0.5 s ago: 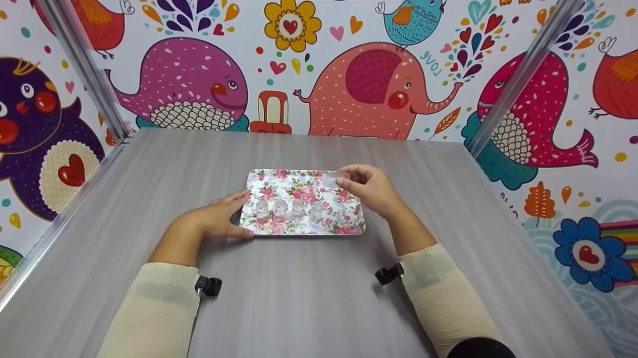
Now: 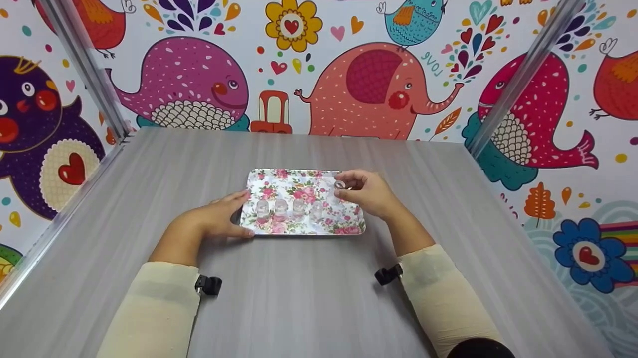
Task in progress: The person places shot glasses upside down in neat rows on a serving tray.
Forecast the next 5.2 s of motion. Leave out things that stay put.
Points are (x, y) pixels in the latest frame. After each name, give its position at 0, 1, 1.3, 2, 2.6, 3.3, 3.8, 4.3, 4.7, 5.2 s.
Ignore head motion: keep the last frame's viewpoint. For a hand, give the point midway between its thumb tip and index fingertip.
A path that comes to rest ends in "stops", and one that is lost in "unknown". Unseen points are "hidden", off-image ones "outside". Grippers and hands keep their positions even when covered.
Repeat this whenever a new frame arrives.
clear shot glass: (339, 188) (335, 209) stops
right hand: (334, 192) (333, 213) (336, 203) (359, 161) (367, 174) (360, 188) (358, 188) (353, 187) (351, 183) (352, 181)

